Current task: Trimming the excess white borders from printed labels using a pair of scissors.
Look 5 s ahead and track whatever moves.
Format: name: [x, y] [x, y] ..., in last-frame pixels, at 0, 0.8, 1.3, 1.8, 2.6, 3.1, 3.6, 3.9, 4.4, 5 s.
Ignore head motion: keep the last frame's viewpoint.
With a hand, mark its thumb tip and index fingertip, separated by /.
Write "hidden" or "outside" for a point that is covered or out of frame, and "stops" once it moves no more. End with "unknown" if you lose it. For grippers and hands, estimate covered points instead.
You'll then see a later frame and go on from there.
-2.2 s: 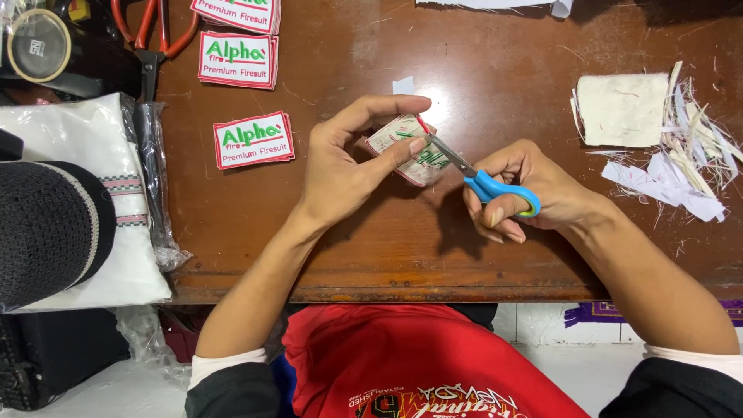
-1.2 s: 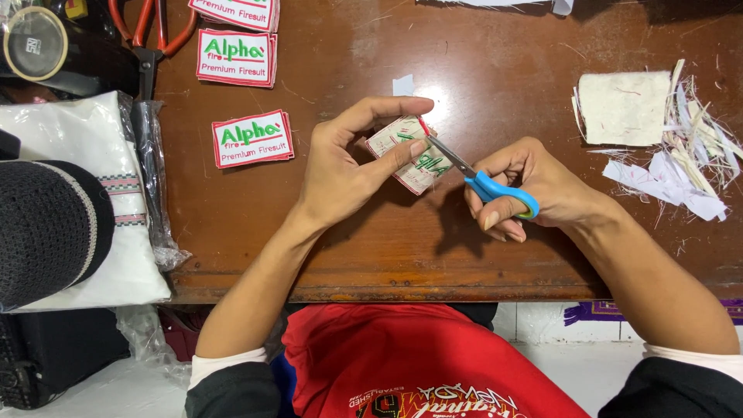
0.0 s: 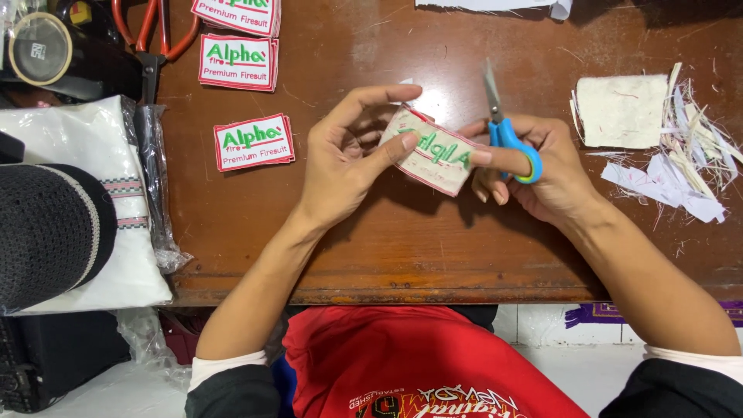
blue-handled scissors: [500, 124] [531, 110] [480, 173] [479, 170] [475, 171] [479, 169] [467, 176] [464, 172] [460, 170] [457, 170]
embroidered Alpha label with red border: [427, 153] [447, 135] [428, 145] [421, 150] [433, 144] [436, 150] [435, 139] [433, 135] [438, 130] [441, 127]
left hand: [417, 140]/[410, 96] [418, 129]/[414, 92] [418, 136]/[418, 101] [411, 143]/[422, 112] [416, 142]/[418, 110] [417, 148]/[421, 114] [421, 148]/[421, 118] [419, 146]/[418, 115] [424, 136]/[419, 108] [425, 131]/[422, 104]
right hand: [470, 157]/[459, 143] [491, 140]/[497, 136] [469, 223]/[474, 218] [475, 213]/[470, 212] [472, 216]/[466, 210] [479, 212]/[470, 206] [467, 221]/[462, 217] [474, 208]/[457, 213] [473, 207]/[454, 213] [464, 208]/[444, 207]

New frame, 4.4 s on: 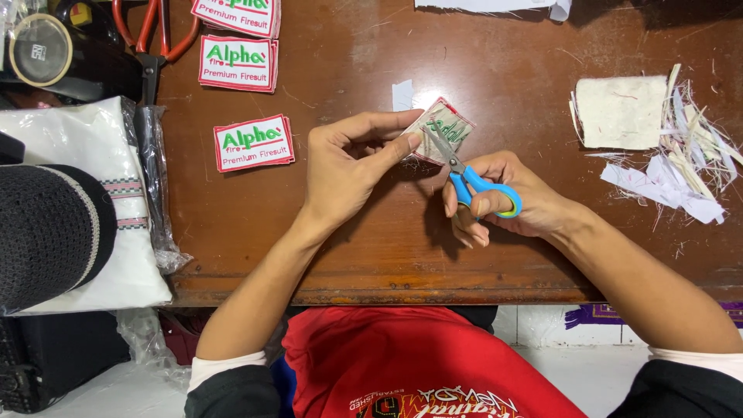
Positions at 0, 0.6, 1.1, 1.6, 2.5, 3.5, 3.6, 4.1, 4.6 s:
blue-handled scissors: [460, 172] [457, 172] [455, 171] [470, 186] [497, 127] [502, 132] [504, 130] [466, 179] [458, 173]
embroidered Alpha label with red border: [438, 131] [441, 129] [453, 126] [451, 127] [453, 183] [463, 159] [464, 159] [461, 137] [465, 137]
left hand: [424, 138]/[418, 109] [424, 132]/[421, 106] [425, 137]/[420, 113] [425, 136]/[420, 115] [434, 140]/[439, 135] [430, 134]/[436, 149] [429, 129]/[438, 145] [406, 111]/[420, 129] [413, 117]/[423, 134]
right hand: [472, 209]/[454, 215] [464, 210]/[443, 208] [454, 213]/[437, 206] [459, 250]/[456, 224] [456, 158]/[472, 144] [461, 141]/[484, 127] [463, 140]/[486, 128] [457, 216]/[462, 216] [452, 205]/[456, 215]

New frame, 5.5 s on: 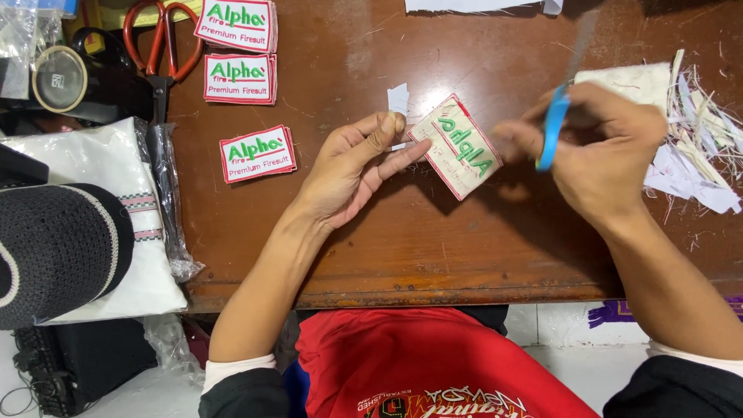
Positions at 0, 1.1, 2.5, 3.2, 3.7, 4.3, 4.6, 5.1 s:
blue-handled scissors: [560, 102] [527, 119] [460, 179] [463, 158] [463, 171] [520, 104] [501, 116] [492, 133]
embroidered Alpha label with red border: [456, 146] [461, 146] [440, 118] [433, 94] [433, 95] [443, 135] [439, 142] [454, 156]
left hand: [392, 124]/[406, 137] [395, 124]/[420, 137] [420, 142]/[415, 119] [411, 126]/[408, 120] [411, 129]/[407, 125] [420, 147]/[418, 129] [429, 160]/[433, 145] [448, 178]/[441, 117]
right hand: [495, 130]/[531, 120] [477, 147]/[501, 126] [452, 221]/[456, 222] [467, 191]/[436, 195] [456, 219]/[450, 209] [473, 135]/[487, 117] [462, 152]/[478, 124] [460, 171]/[468, 147]

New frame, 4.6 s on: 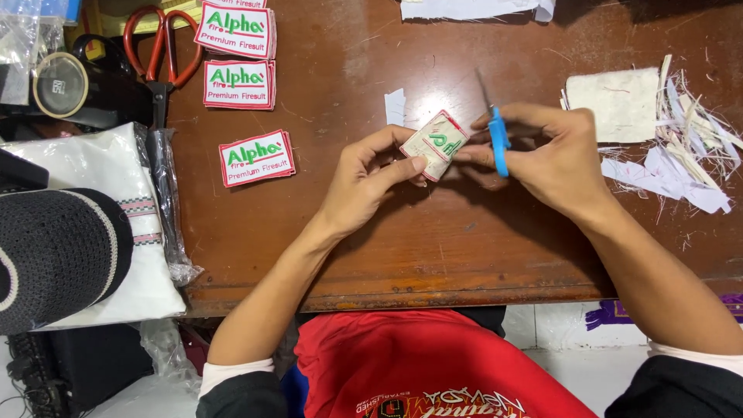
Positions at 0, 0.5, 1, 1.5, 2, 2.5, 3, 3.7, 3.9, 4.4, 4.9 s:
blue-handled scissors: [495, 120] [487, 135] [481, 147] [484, 137] [474, 151] [482, 136] [481, 134] [498, 169] [470, 173] [459, 172] [460, 180]
embroidered Alpha label with red border: [435, 145] [449, 158] [446, 165] [451, 158] [451, 167] [454, 152] [451, 152] [436, 126] stops
left hand: [425, 162]/[429, 147] [444, 179]/[436, 121] [445, 178]/[445, 152] [422, 145]/[423, 141] [441, 169]/[440, 167] [415, 151]/[413, 147] [414, 148]/[414, 145] [394, 125]/[400, 135] [393, 127]/[404, 128] [403, 129]/[410, 130] [396, 129]/[405, 130]
right hand: [458, 155]/[473, 127] [456, 173]/[463, 149] [457, 186]/[456, 162] [461, 175]/[461, 153] [459, 184]/[454, 164] [460, 165]/[461, 147] [455, 165]/[460, 147] [495, 221]/[485, 206] [462, 213]/[474, 215] [456, 210]/[462, 214] [457, 226]/[472, 225]

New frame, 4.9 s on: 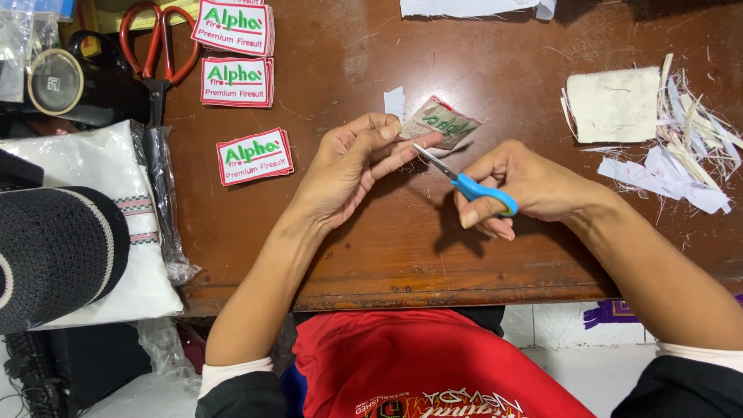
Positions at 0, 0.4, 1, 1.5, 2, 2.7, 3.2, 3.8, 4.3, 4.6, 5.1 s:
blue-handled scissors: [460, 181] [496, 125] [511, 112] [492, 128] [499, 120] [460, 176] [459, 177] [454, 171] [448, 171] [467, 175] [490, 124]
embroidered Alpha label with red border: [440, 125] [450, 147] [461, 138] [451, 155] [444, 140] [405, 107] [414, 118] [406, 109] [405, 108] [413, 112] [436, 131]
left hand: [396, 129]/[405, 130] [409, 137]/[404, 159] [411, 165]/[409, 129] [420, 139]/[428, 134] [423, 168]/[420, 124] [412, 143]/[387, 135] [412, 146]/[413, 130] [422, 144]/[417, 130] [427, 141]/[425, 126] [432, 145]/[430, 125] [442, 162]/[429, 127]
right hand: [457, 227]/[472, 226] [470, 154]/[477, 148] [477, 141]/[487, 138] [468, 161]/[471, 155] [471, 156]/[482, 154] [451, 228]/[456, 207] [451, 223]/[456, 214] [450, 212]/[446, 208] [439, 215]/[437, 206] [457, 234]/[456, 204] [448, 159]/[460, 137]

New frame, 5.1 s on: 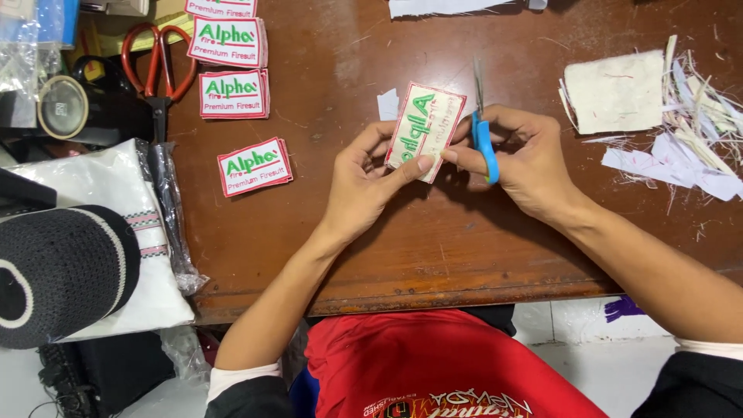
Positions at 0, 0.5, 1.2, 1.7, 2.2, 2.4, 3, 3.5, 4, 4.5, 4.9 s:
blue-handled scissors: [479, 122] [476, 123] [467, 142] [464, 145] [447, 163] [450, 159] [448, 173] [445, 170] [461, 149] [499, 106] [488, 115]
embroidered Alpha label with red border: [426, 132] [435, 130] [438, 129] [437, 125] [428, 132] [428, 131] [385, 106] [397, 109] [390, 109] [442, 122] [434, 137]
left hand: [433, 163]/[419, 128] [432, 152]/[403, 125] [426, 152]/[425, 148] [429, 161]/[428, 150] [428, 166]/[424, 153] [425, 164]/[423, 155] [389, 134]/[386, 124] [394, 137]/[393, 130] [391, 142]/[387, 131] [416, 157]/[415, 150] [401, 170]/[397, 115]
right hand: [439, 159]/[451, 136] [440, 154]/[451, 141] [437, 160]/[452, 155] [438, 164]/[454, 156] [456, 169]/[452, 161] [453, 168]/[450, 155] [434, 213]/[446, 213] [432, 211]/[442, 211] [438, 193]/[445, 175] [463, 133]/[468, 124] [455, 148]/[460, 141]

